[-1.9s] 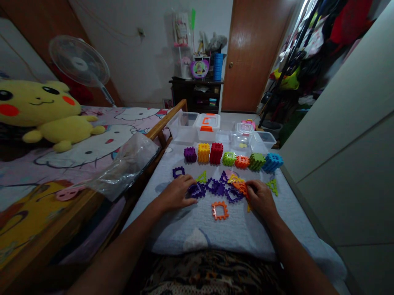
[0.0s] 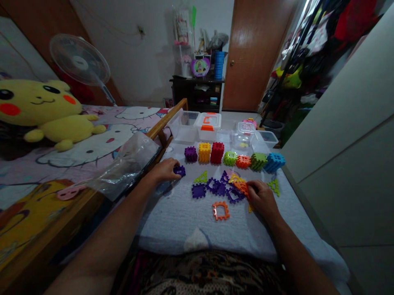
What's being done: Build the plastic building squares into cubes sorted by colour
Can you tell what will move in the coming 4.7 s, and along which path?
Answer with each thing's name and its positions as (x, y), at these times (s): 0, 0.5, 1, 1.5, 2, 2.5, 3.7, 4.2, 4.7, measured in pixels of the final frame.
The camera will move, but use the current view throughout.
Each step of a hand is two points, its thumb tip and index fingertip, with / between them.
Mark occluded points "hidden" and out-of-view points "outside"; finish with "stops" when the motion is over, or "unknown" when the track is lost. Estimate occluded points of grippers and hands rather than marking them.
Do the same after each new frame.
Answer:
purple square frame piece: (180, 172) (180, 170) (179, 156) stops
purple square frame piece: (180, 170) (180, 167) (179, 154) stops
solid purple square piece: (199, 191) (199, 191) (199, 191) (199, 191) (199, 191) (199, 190) (196, 186) (192, 185) (190, 184)
left hand: (179, 176)/(180, 168) (178, 173)/(178, 167) (177, 160)/(180, 155) (175, 161)/(180, 155) (181, 166)/(181, 154) (200, 199)/(200, 178) (197, 187)/(198, 186) (191, 180)/(193, 175) (212, 192)/(219, 188)

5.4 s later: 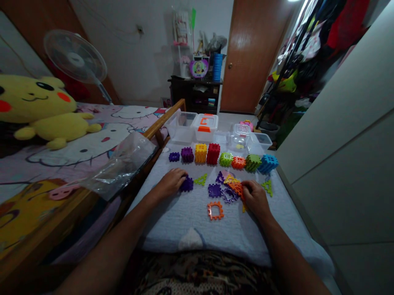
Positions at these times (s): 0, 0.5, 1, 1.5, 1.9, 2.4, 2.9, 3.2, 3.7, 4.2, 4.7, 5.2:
solid purple square piece: (187, 186) (187, 185) (188, 185) (173, 157) (175, 155) (175, 155) hidden hidden hidden hidden hidden hidden
purple square frame piece: (186, 182) (187, 183) (188, 183) (173, 155) stops
solid purple square piece: (214, 190) (214, 190) (214, 190) (214, 190) (214, 190) (214, 190) (216, 192) (208, 191) (194, 190) stops
purple square frame piece: (229, 195) (229, 195) (229, 195) (229, 195) (229, 195) (229, 195) (229, 195) (229, 195) (229, 195) (230, 193) (194, 182) (193, 189)
left hand: (186, 178)/(188, 179) (186, 193)/(190, 179) (185, 191)/(192, 180) (170, 162)/(175, 155) (173, 159)/(176, 155) (175, 158)/(177, 149) (212, 199)/(219, 195) (210, 189)/(217, 188) (192, 185)/(197, 182) (228, 200)/(229, 196) (192, 184)/(198, 179) (190, 198)/(196, 183)

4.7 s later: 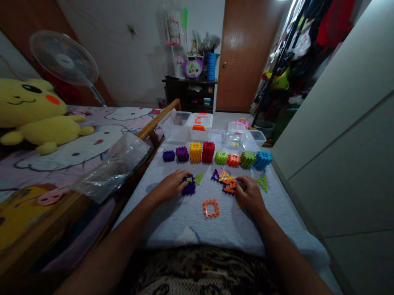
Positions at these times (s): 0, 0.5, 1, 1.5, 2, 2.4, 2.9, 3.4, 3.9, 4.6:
solid purple square piece: (189, 189) (188, 191) (189, 190) (184, 185) (168, 153) (169, 154) hidden hidden hidden hidden
purple square frame piece: (188, 180) (188, 188) (189, 187) (184, 183) (168, 151) stops
orange square frame piece: (211, 208) (211, 208) (211, 208) (211, 208) (211, 208) (211, 208) (211, 208) (212, 205) (209, 200) (215, 191)
left hand: (187, 183)/(193, 178) (185, 198)/(191, 181) (187, 195)/(192, 184) (180, 190)/(185, 179) (166, 157)/(168, 152) (167, 158)/(171, 151) (198, 198)/(202, 188) (205, 214)/(210, 202) (205, 209)/(209, 196) (212, 198)/(216, 180)
right hand: (237, 185)/(235, 182) (237, 185)/(235, 182) (237, 185)/(235, 183) (237, 185)/(234, 183) (237, 185)/(235, 183) (237, 184)/(235, 183) (235, 191)/(232, 180) (235, 188)/(231, 181) (237, 186)/(234, 180) (217, 198)/(211, 185)

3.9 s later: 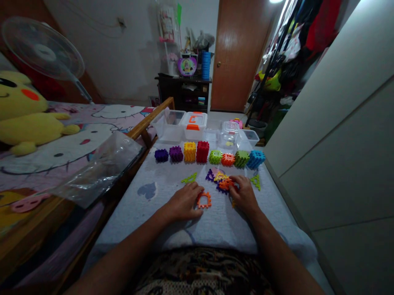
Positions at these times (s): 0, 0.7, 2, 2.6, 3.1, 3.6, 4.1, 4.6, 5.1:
purple square frame piece: (220, 188) (220, 188) (220, 188) (224, 185) (209, 191) (210, 194) (206, 197) (205, 197) (160, 153)
orange square frame piece: (204, 200) (210, 191) (227, 157) stops
orange triangle pieces: (225, 184) hidden (228, 186) (229, 184) (217, 192) (228, 184) stops
left hand: (200, 210)/(204, 197) (206, 199)/(210, 180) (189, 179)/(191, 172) (189, 179)/(191, 173) (195, 184)/(198, 179) (208, 200)/(210, 199) (206, 189)/(208, 188) (205, 207)/(209, 193) (158, 157)/(159, 150)
right hand: (231, 185)/(228, 180) (211, 198)/(206, 185) (230, 160)/(228, 156) (230, 190)/(228, 181) (216, 198)/(214, 192) (228, 187)/(227, 180) (229, 183)/(229, 178) (231, 180)/(231, 177) (231, 181)/(231, 177)

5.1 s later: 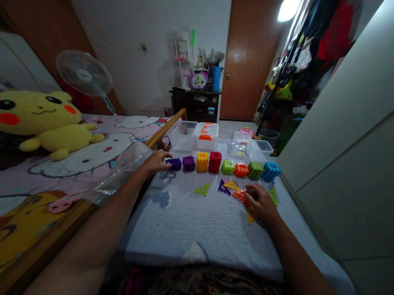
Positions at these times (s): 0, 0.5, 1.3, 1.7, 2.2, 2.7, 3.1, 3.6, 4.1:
orange triangle pieces: (240, 196) (240, 197) (242, 196) (241, 196) (241, 197) (240, 196) (239, 192) (235, 188) (234, 186)
left hand: (172, 166)/(173, 160) (162, 174)/(166, 166) (204, 182)/(209, 174) (231, 200)/(236, 192) (233, 199)/(234, 194) (233, 194)/(233, 195) (231, 192)/(232, 192) (228, 186)/(229, 185) (226, 185)/(229, 181)
right hand: (245, 194)/(244, 189) (245, 194)/(244, 189) (243, 202)/(241, 190) (246, 201)/(242, 188) (243, 201)/(241, 190) (247, 203)/(249, 205) (247, 200)/(247, 202) (243, 195)/(246, 202) (240, 192)/(244, 197)

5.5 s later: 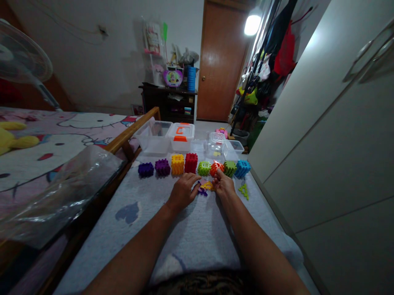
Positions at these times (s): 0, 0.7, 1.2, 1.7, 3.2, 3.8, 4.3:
yellow triangle piece: (207, 186) (207, 186) (207, 186) (213, 191) (216, 196) (213, 198) (211, 201)
yellow triangle piece: (230, 216) (230, 216) (230, 216) (230, 216) (232, 208) (220, 196) (217, 202)
left hand: (199, 184)/(202, 180) (198, 184)/(202, 180) (189, 188)/(191, 185) (188, 202)/(188, 189) (186, 198)/(187, 188) (186, 198)/(187, 187) (197, 203)/(200, 191)
right hand: (217, 168)/(218, 173) (218, 178)/(222, 174) (214, 188)/(213, 184) (219, 190)/(217, 194) (234, 209)/(228, 205) (222, 197)/(213, 191) (220, 197)/(216, 198)

